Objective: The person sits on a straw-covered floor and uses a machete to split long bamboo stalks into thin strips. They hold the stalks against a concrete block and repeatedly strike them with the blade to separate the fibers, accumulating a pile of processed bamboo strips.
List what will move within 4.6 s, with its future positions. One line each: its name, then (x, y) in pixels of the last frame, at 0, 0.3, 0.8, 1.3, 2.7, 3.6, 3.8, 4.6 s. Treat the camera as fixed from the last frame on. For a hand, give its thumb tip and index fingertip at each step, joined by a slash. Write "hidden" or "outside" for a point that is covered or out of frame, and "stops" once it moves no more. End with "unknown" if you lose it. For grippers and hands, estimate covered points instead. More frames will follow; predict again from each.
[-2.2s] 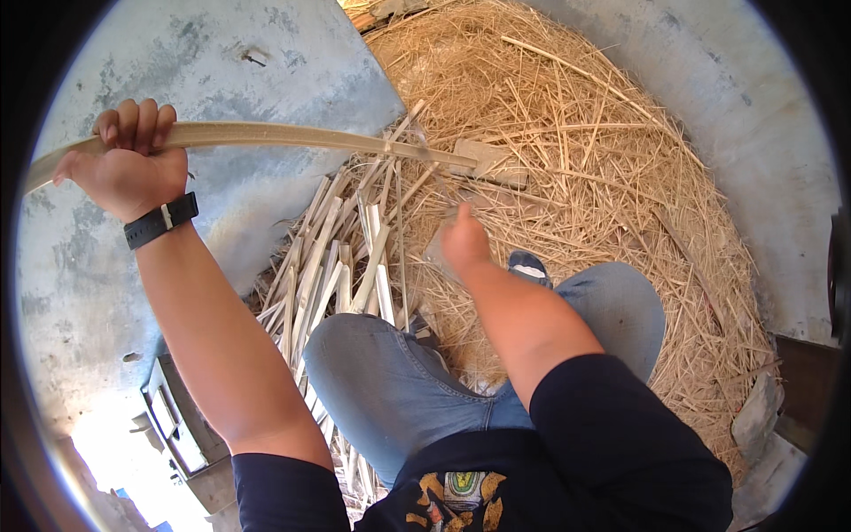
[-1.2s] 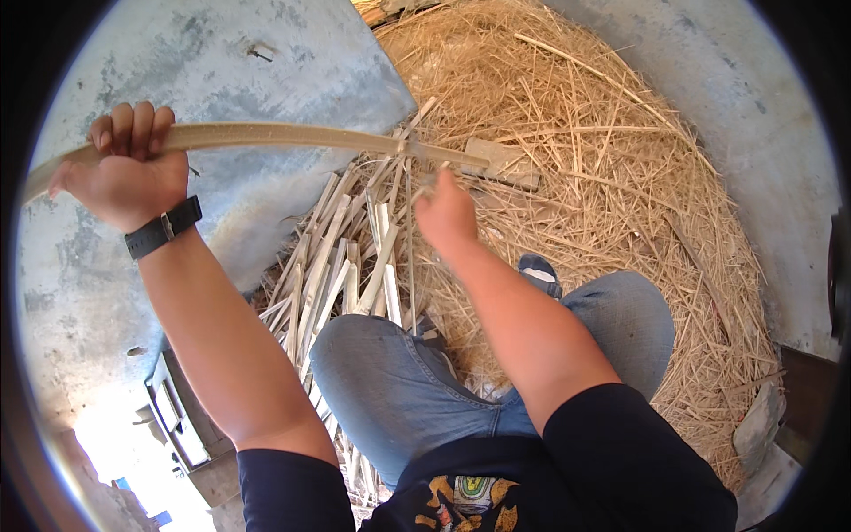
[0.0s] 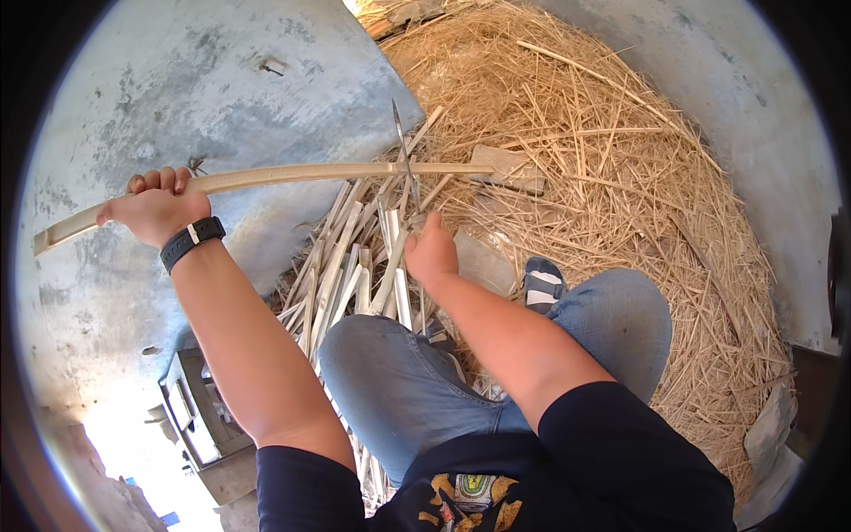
machete: (408, 173) (424, 182) (428, 185) (454, 200) (304, 166) (450, 68) (315, 167) (262, 292)
pale bamboo strip: (303, 172) (307, 156) (317, 149) (317, 158) (218, 249) (242, 254) (229, 251) (245, 250)
left hand: (98, 217)/(142, 184) (87, 191)/(139, 154) (83, 180)/(138, 140) (86, 193)/(139, 156) (160, 510)/(154, 481) (158, 499)/(160, 479) (164, 498)/(161, 474) (156, 450)/(154, 420)
right hand: (415, 237)/(428, 220) (430, 226)/(441, 209) (430, 222)/(438, 208) (441, 239)/(454, 224) (394, 201)/(392, 176) (460, 142)/(471, 125) (421, 170)/(419, 147) (361, 274)/(347, 253)

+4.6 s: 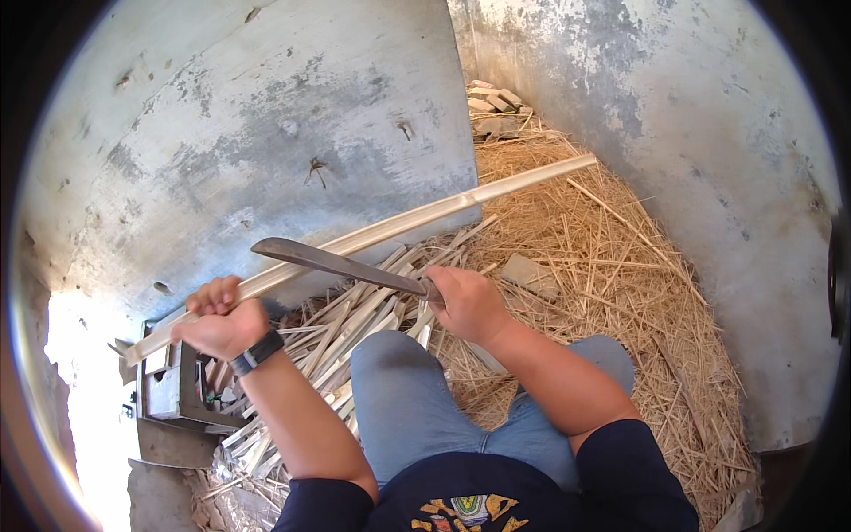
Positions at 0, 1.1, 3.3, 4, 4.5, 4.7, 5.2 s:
machete: (362, 271) (552, 183) (527, 235) (517, 227) (504, 212) (509, 215) (491, 210)
pale bamboo strip: (366, 237) (208, 429) hidden hidden hidden hidden hidden
brownish bamboo strip: hidden hidden (378, 433) (296, 368) (283, 235) (356, 224) (420, 198)
left hand: (167, 339)/(197, 310) outside/(137, 508) (338, 462)/(348, 467) (231, 388)/(224, 386) (233, 226)/(218, 213) (259, 169)/(257, 160) (271, 69)/(314, 64)
right hand: (439, 290)/(438, 271) (543, 223)/(548, 225) (537, 267)/(542, 265) (523, 261)/(529, 259) (523, 263)/(529, 250) (528, 269)/(535, 255) (500, 270)/(511, 265)

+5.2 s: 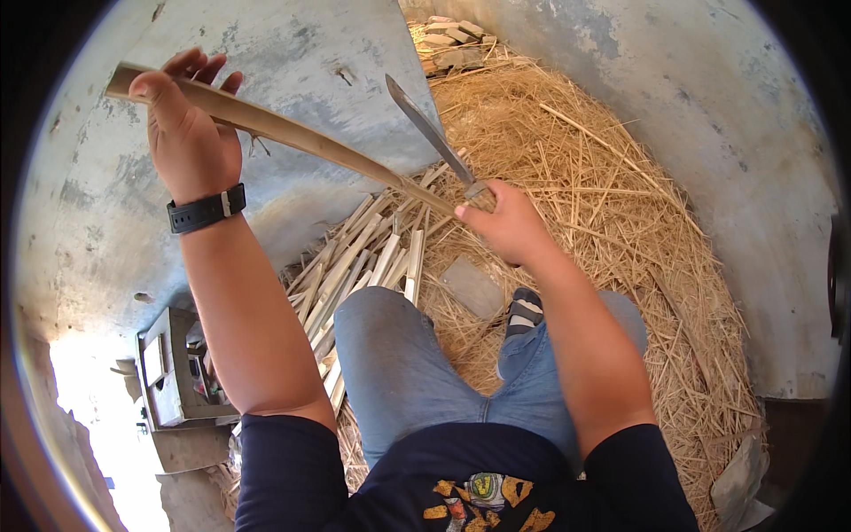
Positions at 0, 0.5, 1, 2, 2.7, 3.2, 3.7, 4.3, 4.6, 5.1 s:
machete: (441, 146) (419, 182) (415, 187) (386, 190) (456, 235) (416, 180) (489, 231) (474, 179) (515, 230) (508, 218)
brownish bamboo strip: (332, 150) (335, 137) (328, 139) (327, 155) (318, 177) (328, 175) (362, 135) (373, 131) (374, 135) (371, 142)
left hand: (122, 79)/(191, 43) (132, 70)/(212, 61) (160, 55)/(200, 72) (159, 75)/(172, 106) (135, 126)/(159, 150) (84, 171)/(121, 177) (145, 63)/(163, 76) (177, 54)/(190, 65) (179, 63)/(181, 81) (167, 77)/(175, 95)
right hand: (460, 213)/(474, 205) (436, 243)/(450, 230) (437, 245)/(448, 229) (410, 254)/(419, 235) (453, 273)/(460, 262) (432, 239)/(446, 228) (475, 258)/(489, 253) (475, 212)/(485, 204) (505, 257)/(508, 250) (497, 246)/(507, 241)

